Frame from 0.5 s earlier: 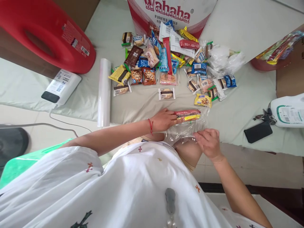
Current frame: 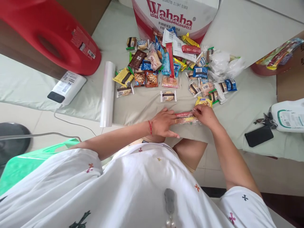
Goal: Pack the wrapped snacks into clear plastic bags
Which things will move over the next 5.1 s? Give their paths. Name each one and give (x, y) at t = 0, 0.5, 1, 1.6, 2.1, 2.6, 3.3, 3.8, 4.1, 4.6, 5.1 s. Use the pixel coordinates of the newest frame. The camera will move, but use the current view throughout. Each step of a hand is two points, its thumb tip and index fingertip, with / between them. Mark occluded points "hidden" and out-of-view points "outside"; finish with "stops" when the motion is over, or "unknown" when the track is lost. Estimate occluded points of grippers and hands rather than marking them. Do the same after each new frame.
clear plastic pack of red and yellow snacks: (186, 118) (187, 117) (186, 117) (179, 118) (176, 118) (176, 120) (184, 122) (186, 124) (179, 118) (181, 123) (175, 119)
left hand: (180, 136)/(182, 122) (175, 110)/(169, 119) (175, 111)/(169, 119) (168, 113)/(161, 116) (163, 109)/(158, 124) (169, 115)/(167, 118) (175, 118)/(175, 118) (177, 126)/(180, 120) (176, 125)/(181, 120) (175, 121)/(183, 117) (168, 110)/(172, 95)
right hand: (194, 111)/(192, 112) (206, 112)/(209, 104) (213, 118)/(215, 118) (176, 124)/(173, 116) (181, 125)/(176, 117) (175, 123)/(173, 116) (215, 130)/(218, 125) (203, 123)/(204, 125) (179, 120)/(177, 116) (187, 131)/(193, 117) (178, 126)/(178, 116)

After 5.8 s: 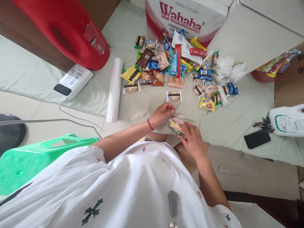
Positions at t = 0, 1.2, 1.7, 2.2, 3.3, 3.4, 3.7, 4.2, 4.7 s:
clear plastic pack of red and yellow snacks: (178, 126) (182, 132) (205, 144) (297, 66) (277, 66) stops
clear plastic wrap sheet: hidden hidden hidden hidden (202, 100) (199, 103) (188, 112) (197, 113) (184, 117)
left hand: (174, 111)/(173, 109) (192, 127)/(192, 120) (184, 124)/(183, 117) (167, 117)/(168, 114) (172, 111)/(172, 113) (183, 112)/(180, 112) (185, 113)/(180, 114) (185, 114)/(182, 118) (189, 121)/(183, 121)
right hand: (180, 136)/(179, 125) (192, 129)/(185, 126) (210, 142)/(209, 146) (302, 83)/(289, 87) (205, 101)/(207, 101) unknown

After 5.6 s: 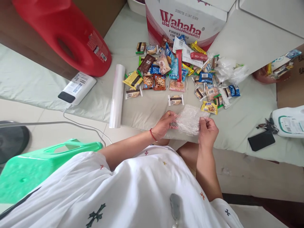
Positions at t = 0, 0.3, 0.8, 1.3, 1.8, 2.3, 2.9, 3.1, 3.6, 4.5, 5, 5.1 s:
clear plastic wrap sheet: (189, 120) (188, 124) (186, 119) (189, 120) (193, 117) (197, 121) (203, 121) (200, 121) (198, 127) (195, 122) (181, 128) (180, 129)
left hand: (179, 116)/(176, 117) (187, 115)/(179, 119) (183, 106)/(180, 111) (187, 120)/(181, 122) (178, 107)/(175, 114) (179, 113)/(177, 119) (195, 131)/(191, 123) (192, 124)/(187, 125) (198, 115)/(191, 118) (177, 101)/(171, 104) (182, 98)/(177, 104) (180, 98)/(175, 104)
right hand: (202, 117)/(202, 120) (199, 121)/(198, 124) (184, 129)/(181, 128) (195, 123)/(195, 124) (213, 131)/(214, 132) (220, 135)/(219, 135) (204, 127)/(206, 126) (208, 128)/(209, 128) (208, 143)/(206, 145) (209, 139)/(209, 138) (185, 139)/(189, 128) (190, 134)/(189, 130)

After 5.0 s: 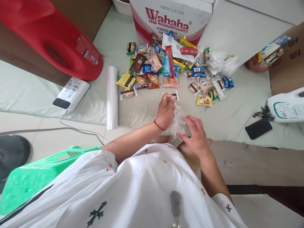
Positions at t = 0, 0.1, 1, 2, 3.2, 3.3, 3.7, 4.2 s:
clear plastic wrap sheet: (177, 123) (176, 124) (185, 121) (182, 113) (177, 117) (178, 119) (176, 122) (175, 121)
light blue packet with snack sticks: (168, 63) (168, 63) (168, 63) (168, 63) (182, 60) (185, 74) (169, 113) (167, 113)
left hand: (175, 93)/(171, 100) (173, 93)/(169, 100) (158, 108)/(157, 109) (171, 118)/(174, 108) (161, 118)/(165, 109) stops
right hand: (182, 133)/(185, 122) (186, 128)/(185, 124) (213, 118)/(212, 118) (199, 100)/(198, 103) (183, 71)/(187, 71) (188, 84)/(192, 85) (180, 114)/(176, 108) (177, 75)/(178, 71)

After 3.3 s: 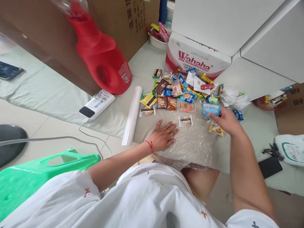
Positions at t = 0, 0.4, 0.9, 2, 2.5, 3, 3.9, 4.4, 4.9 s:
clear plastic wrap sheet: (191, 143) (189, 147) (189, 145) (188, 144) (189, 148) (194, 150) (186, 139) (195, 141) (196, 141)
light blue packet with snack sticks: (211, 110) (189, 140) (190, 142) (190, 142) (190, 142) (186, 143) (181, 140) (186, 144) hidden
blue cracker packet: (188, 97) (188, 97) (188, 96) (189, 140) (189, 140) (187, 141) (185, 138) (186, 138) (189, 139)
left hand: (175, 139)/(179, 130) (175, 139)/(178, 128) (174, 138)/(177, 129) (177, 125)/(177, 115) (174, 131)/(174, 131) (176, 146)/(181, 141) (171, 133)/(168, 131) (177, 133)/(176, 134) (186, 139)/(187, 134)
right hand: (206, 113)/(208, 114) (194, 139)/(190, 131) (194, 102)/(195, 98) (200, 123)/(200, 113) (208, 140)/(204, 139) (195, 168)/(191, 162) (198, 134)/(197, 133) (183, 145)/(177, 137) (203, 139)/(210, 135)

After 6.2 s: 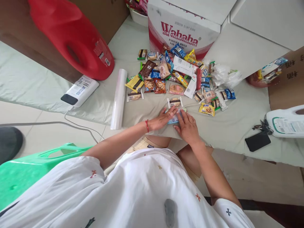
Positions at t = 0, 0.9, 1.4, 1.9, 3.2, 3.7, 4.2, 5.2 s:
clear plastic wrap sheet: (174, 118) (173, 123) (203, 139) (273, 66) stops
light blue packet with snack sticks: hidden (170, 125) (202, 142) hidden hidden hidden hidden hidden
blue cracker packet: (173, 120) (178, 121) (204, 133) (272, 64) stops
small crumpled clear plastic wrap: hidden hidden hidden hidden (231, 93) (209, 110) (221, 119) (188, 124)
wad of crumpled plastic wrap: hidden hidden hidden hidden (228, 85) (188, 98) (212, 64) (212, 64)
left hand: (175, 117)/(180, 110) (175, 109)/(174, 102) (172, 122)/(172, 115) (149, 118)/(151, 117) (162, 117)/(163, 115) (190, 96)/(185, 90) (214, 82)/(208, 85) (190, 121)/(185, 123)
right hand: (175, 125)/(176, 112) (178, 123)/(175, 124) (209, 137)/(211, 143) (262, 90)/(263, 92) (230, 95)/(236, 93) (214, 112)/(215, 115) (226, 121)/(226, 124) (188, 128)/(190, 130)

